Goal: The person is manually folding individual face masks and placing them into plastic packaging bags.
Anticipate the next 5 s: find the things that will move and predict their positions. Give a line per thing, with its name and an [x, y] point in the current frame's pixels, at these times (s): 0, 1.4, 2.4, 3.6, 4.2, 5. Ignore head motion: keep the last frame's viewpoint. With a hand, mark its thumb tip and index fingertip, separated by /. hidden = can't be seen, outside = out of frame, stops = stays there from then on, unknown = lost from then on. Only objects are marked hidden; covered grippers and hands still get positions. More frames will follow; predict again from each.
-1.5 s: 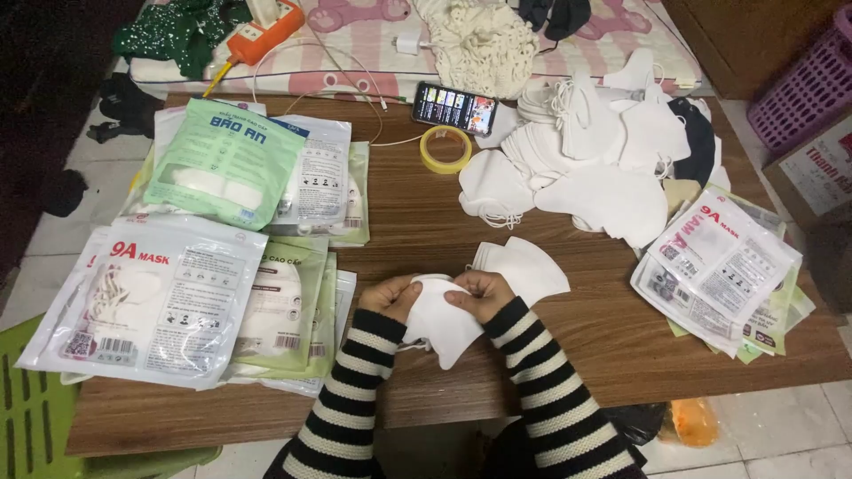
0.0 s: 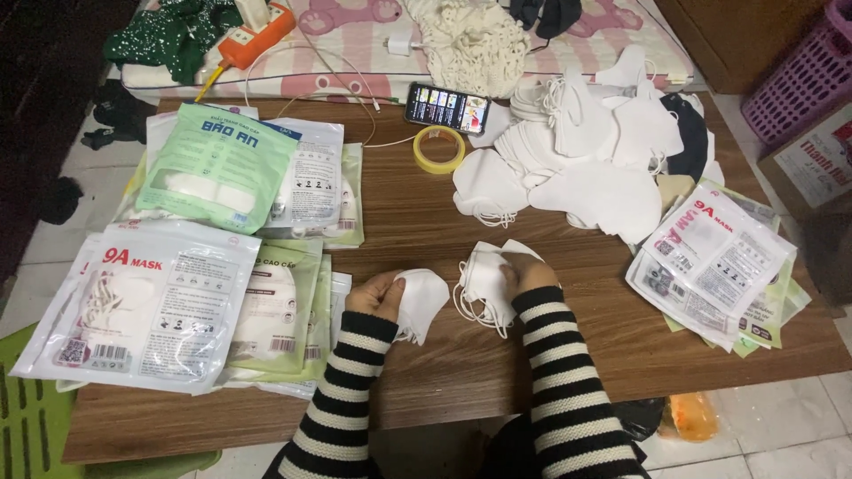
stack of white face masks: [419, 303] [427, 306] [419, 301] [428, 317] [418, 299] [433, 316]
white folded face mask: [487, 277] [489, 276] [487, 269] [434, 312] hidden hidden
white folded face mask: hidden hidden hidden [503, 273] [483, 275] [445, 316]
left hand: [401, 278]/[406, 273] [411, 275]/[407, 275] [399, 276]/[399, 270] [413, 279]/[411, 275] [399, 289]/[411, 279] [427, 289]/[425, 284]
right hand: [503, 264]/[503, 253] [504, 271]/[512, 252] [509, 255]/[511, 246] [437, 293]/[444, 262] [487, 279]/[503, 250] [437, 302]/[440, 293]

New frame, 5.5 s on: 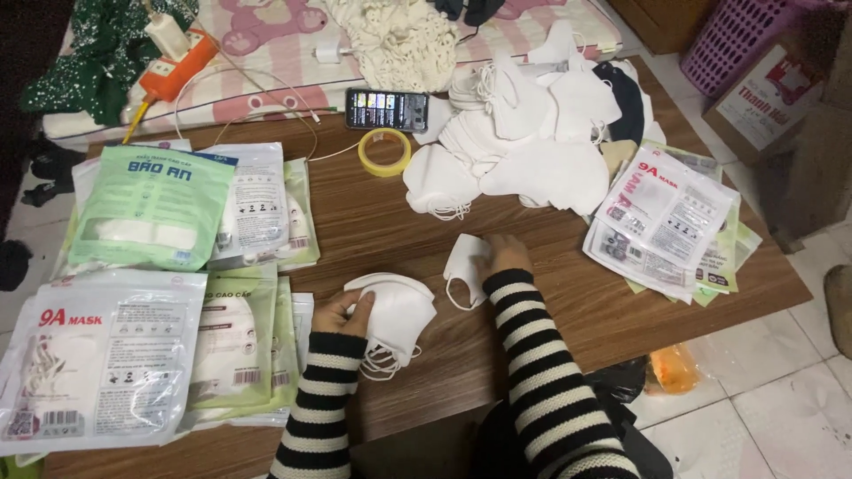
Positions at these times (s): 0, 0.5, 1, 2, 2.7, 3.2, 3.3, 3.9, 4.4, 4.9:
stack of white face masks: [394, 317] [382, 310] [392, 321] [397, 314] [394, 296] [387, 307] [383, 309] [385, 314] [399, 292] [390, 328]
white folded face mask: [467, 263] [454, 267] [402, 315] hidden hidden hidden hidden hidden hidden hidden
left hand: [370, 294]/[373, 292] [363, 292]/[362, 291] [378, 295]/[380, 298] [369, 280]/[363, 272] [362, 274]/[353, 264] [330, 268]/[323, 274] [339, 274]/[313, 286] [372, 310]/[316, 258] [362, 286]/[315, 261] [348, 276]/[351, 281]
right hand: [480, 256]/[486, 237] [458, 261]/[462, 255] [394, 303]/[399, 281] [403, 306]/[412, 298] [399, 291]/[423, 303] [396, 299]/[399, 281] [392, 301]/[394, 283] [404, 299]/[414, 243] [401, 289]/[408, 273] [392, 322]/[387, 301]

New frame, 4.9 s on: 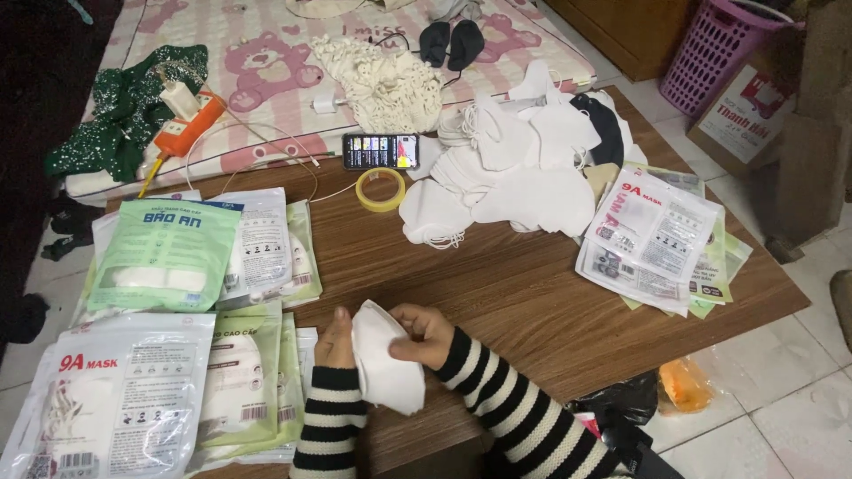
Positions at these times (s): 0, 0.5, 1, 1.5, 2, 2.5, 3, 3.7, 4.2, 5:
left hand: [344, 306]/[349, 312] [340, 300]/[346, 320] [344, 289]/[367, 314] [344, 300]/[352, 320] stops
right hand: [386, 349]/[382, 329] [393, 342]/[382, 319] [390, 334]/[383, 297] [391, 329]/[382, 306] [392, 333]/[384, 310] [395, 336]/[386, 314] [397, 333]/[386, 311] [391, 326]/[381, 299] [394, 338]/[383, 311] [392, 341]/[382, 310]

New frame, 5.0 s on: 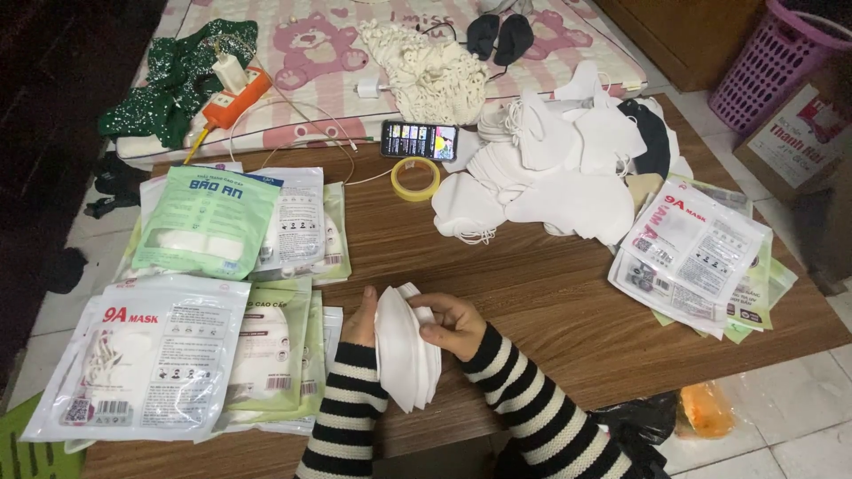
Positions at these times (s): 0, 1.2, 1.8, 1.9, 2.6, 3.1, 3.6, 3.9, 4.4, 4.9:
stack of white face masks: [406, 347] [414, 345] [418, 311] [406, 316] [409, 354] [381, 401] [409, 422] [471, 386] [542, 336] [469, 352]
white and red 9A mask bag: [695, 242] [695, 242] [695, 242] [695, 242] [697, 242] [516, 304] [401, 351] [401, 351] [417, 347] [410, 348]
left hand: [377, 282]/[380, 301] [381, 289]/[376, 298] [409, 325]/[396, 310] [403, 331]/[386, 304] [408, 370]/[387, 345] [369, 417]/[364, 386] [394, 435]/[388, 388] [432, 392]/[391, 348] [480, 371]/[445, 344] [467, 374]/[447, 349]
right hand: [419, 329]/[411, 298] [417, 328]/[416, 279] [453, 297]/[459, 264] [477, 281]/[481, 255] [662, 275]/[654, 273] [508, 287]/[507, 275] [436, 395]/[405, 375] [474, 377]/[477, 363] [551, 340]/[557, 324] [476, 348]/[478, 330]

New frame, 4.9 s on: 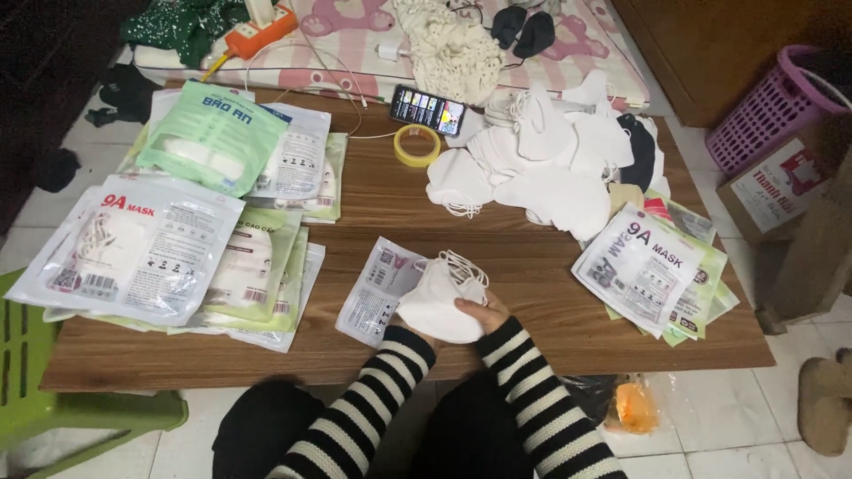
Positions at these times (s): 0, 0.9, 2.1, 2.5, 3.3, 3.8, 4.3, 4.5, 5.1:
stack of white face masks: [443, 299] [464, 297] [434, 305] [426, 302] hidden hidden hidden hidden hidden
white and red 9A mask bag: [389, 291] [393, 297] [398, 301] [410, 311] [214, 237] [149, 197] [159, 188] stops
left hand: [436, 328]/[422, 303] [445, 328]/[439, 326] [433, 325]/[431, 332] [440, 365]/[447, 364] [179, 301]/[169, 295] [149, 211]/[72, 230] [423, 291]/[400, 251] [450, 304]/[426, 261] [433, 276]/[432, 259]
right hand: [450, 296]/[455, 283] [475, 296]/[476, 288] [431, 323]/[438, 311] [433, 325]/[434, 318] [397, 281]/[396, 254] [438, 295]/[435, 280] [524, 232]/[532, 220] [523, 183]/[550, 149] [512, 154]/[507, 114]

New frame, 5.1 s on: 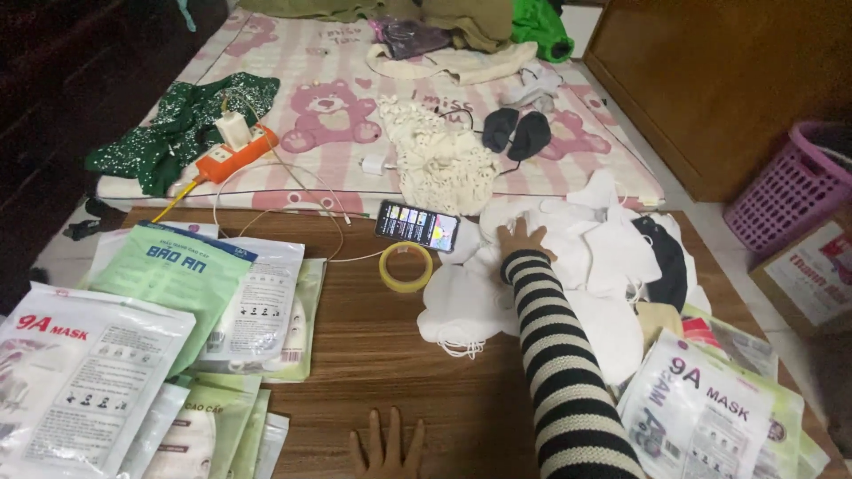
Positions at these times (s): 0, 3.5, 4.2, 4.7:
yellow tape roll: [406, 267] [374, 292] [399, 253] [396, 245]
right hand: [512, 273]/[503, 227] [366, 289]/[378, 265] [393, 276]/[391, 269] [387, 267]/[387, 256]

